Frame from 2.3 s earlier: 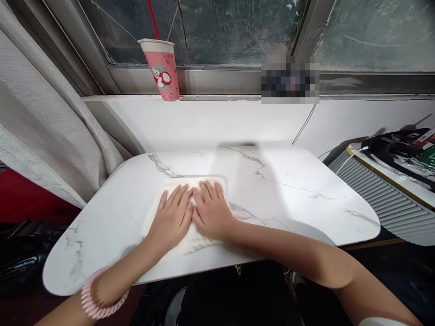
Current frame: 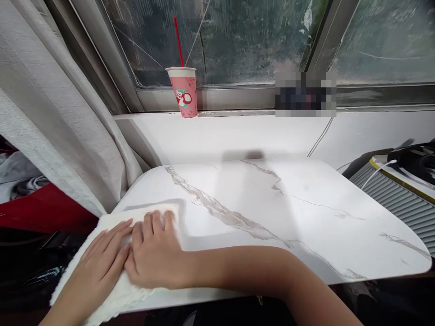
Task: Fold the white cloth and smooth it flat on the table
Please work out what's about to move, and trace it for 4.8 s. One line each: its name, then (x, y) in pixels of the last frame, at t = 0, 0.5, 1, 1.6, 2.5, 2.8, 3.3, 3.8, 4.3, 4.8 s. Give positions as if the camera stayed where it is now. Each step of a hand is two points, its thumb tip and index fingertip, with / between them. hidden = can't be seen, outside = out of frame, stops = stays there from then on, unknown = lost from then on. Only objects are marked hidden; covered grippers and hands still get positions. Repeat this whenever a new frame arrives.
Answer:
white cloth: (119, 261) (133, 224) (156, 186) (159, 180) (146, 276) (181, 206) (197, 174) (203, 204) (237, 258) (235, 194)
left hand: (127, 246)/(136, 217) (137, 208)/(146, 196) (158, 175)/(162, 174) (161, 172)/(166, 169) (152, 261)/(158, 241) (182, 194)/(184, 188) (198, 168)/(200, 165) (201, 194)/(203, 190) (242, 242)/(241, 225) (239, 185)/(235, 172)
right hand: (126, 252)/(139, 220) (137, 214)/(144, 197) (157, 179)/(164, 172) (163, 174)/(166, 167) (157, 267)/(158, 236) (184, 198)/(183, 188) (200, 170)/(198, 164) (205, 199)/(203, 188) (248, 236)/(235, 225) (238, 178)/(231, 172)

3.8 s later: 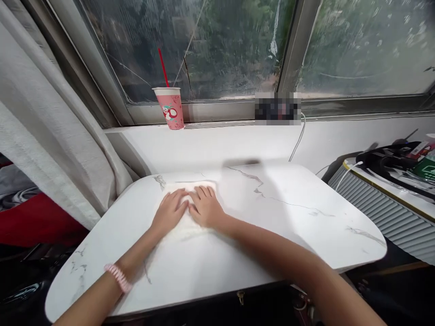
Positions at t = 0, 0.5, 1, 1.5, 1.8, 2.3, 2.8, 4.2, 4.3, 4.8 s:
white cloth: (188, 210) (216, 259) (219, 199) (223, 178) (223, 178) (232, 211) (273, 250) (258, 178) (259, 182) (267, 209)
left hand: (186, 201)/(189, 196) (221, 244)/(222, 227) (224, 190)/(220, 178) (225, 169)/(223, 163) (225, 170)/(223, 164) (237, 199)/(229, 186) (284, 237)/(270, 216) (264, 170)/(260, 164) (265, 173)/(260, 166) (278, 201)/(272, 187)
right hand: (190, 205)/(189, 195) (226, 238)/(216, 228) (222, 184)/(216, 179) (225, 165)/(221, 164) (225, 166)/(221, 165) (236, 192)/(227, 187) (277, 225)/(261, 209) (263, 167)/(257, 164) (264, 169)/(258, 166) (276, 192)/(268, 186)

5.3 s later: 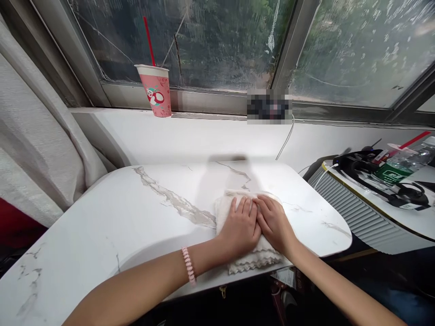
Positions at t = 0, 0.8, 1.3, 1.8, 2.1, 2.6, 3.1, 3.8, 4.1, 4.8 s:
white cloth: (249, 232) (214, 181) (207, 173) (204, 175) (200, 190) (190, 248) (166, 240) (158, 185) (149, 185) (60, 275)
left hand: (259, 221)/(256, 203) (217, 175)/(220, 168) (209, 163)/(212, 160) (208, 167)/(210, 163) (206, 182)/(209, 176) (197, 232)/(204, 210) (173, 228)/(182, 207) (164, 177)/(170, 172) (154, 176)/(160, 170) (76, 260)/(89, 231)
right hand: (257, 210)/(250, 200) (220, 170)/(215, 169) (212, 160)/(209, 160) (211, 163)/(208, 163) (210, 177)/(206, 176) (199, 221)/(194, 208) (175, 218)/(171, 207) (166, 173)/(166, 171) (155, 171)/(157, 170) (74, 249)/(87, 230)

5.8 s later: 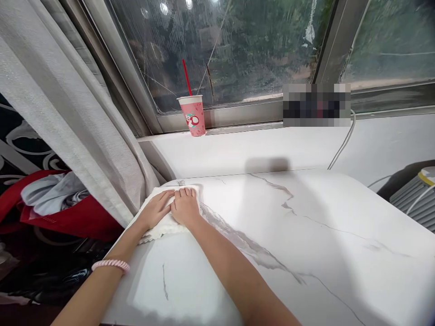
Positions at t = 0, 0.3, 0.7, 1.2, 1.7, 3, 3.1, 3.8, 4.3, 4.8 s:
white cloth: (166, 213) (173, 229) (178, 277) (207, 198) (222, 190) (244, 198) (246, 192) (248, 187) (253, 206) (294, 274)
left hand: (174, 203)/(178, 195) (175, 219)/(182, 207) (182, 272)/(190, 244) (213, 191)/(215, 185) (225, 183)/(227, 178) (250, 189)/(251, 184) (251, 185)/(252, 180) (252, 180)/(253, 175) (258, 197)/(258, 190) (307, 261)/(299, 235)
right hand: (173, 201)/(176, 195) (176, 215)/(180, 206) (183, 263)/(181, 244) (214, 188)/(211, 185) (228, 180)/(223, 179) (253, 186)/(246, 183) (254, 181)/(247, 179) (255, 176)/(249, 173) (260, 192)/(253, 187) (305, 253)/(288, 226)

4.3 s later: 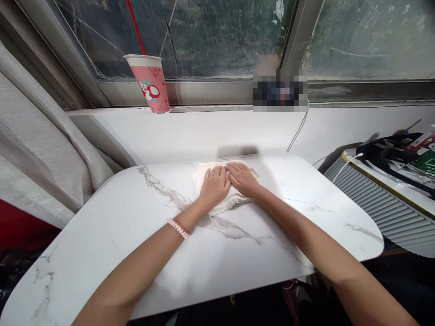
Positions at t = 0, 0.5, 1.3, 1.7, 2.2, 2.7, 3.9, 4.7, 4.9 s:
white cloth: (223, 187) (255, 239) (251, 171) (248, 168) (251, 188) (269, 236) (219, 173) (212, 180) (212, 200)
left hand: (227, 178)/(228, 172) (265, 226)/(261, 207) (258, 164)/(257, 159) (254, 160)/(253, 158) (261, 178)/(256, 169) (282, 226)/(275, 204) (223, 164)/(225, 157) (217, 173)/(219, 167) (218, 189)/(221, 180)
right hand: (229, 174)/(223, 169) (265, 220)/(252, 200) (259, 160)/(254, 155) (256, 157)/(252, 153) (263, 171)/(256, 167) (281, 215)/(274, 201) (226, 161)/(223, 158) (223, 170)/(219, 167) (224, 185)/(220, 179)

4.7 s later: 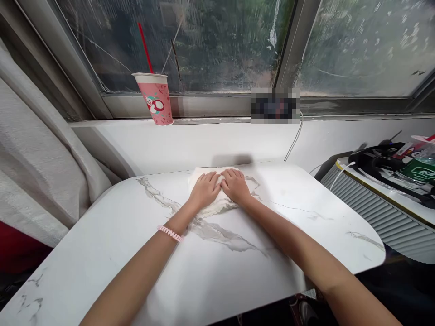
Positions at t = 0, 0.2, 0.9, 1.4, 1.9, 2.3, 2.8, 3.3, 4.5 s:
white cloth: (214, 190) (215, 210) (188, 250) (181, 189) (177, 189) (165, 221) (124, 302) (136, 221) (107, 240)
left hand: (219, 183)/(221, 177) (221, 199)/(223, 189) (194, 233)/(198, 214) (184, 180)/(188, 175) (179, 182)/(183, 175) (168, 212)/(174, 201) (133, 277)/(143, 251) (142, 209)/(150, 199) (110, 229)/(121, 215)
right hand: (224, 180)/(220, 177) (226, 195)/(222, 189) (197, 228)/(194, 213) (187, 179)/(186, 175) (184, 179)/(181, 176) (174, 210)/(173, 200) (141, 278)/(138, 250) (145, 211)/(145, 198) (116, 229)/(115, 216)

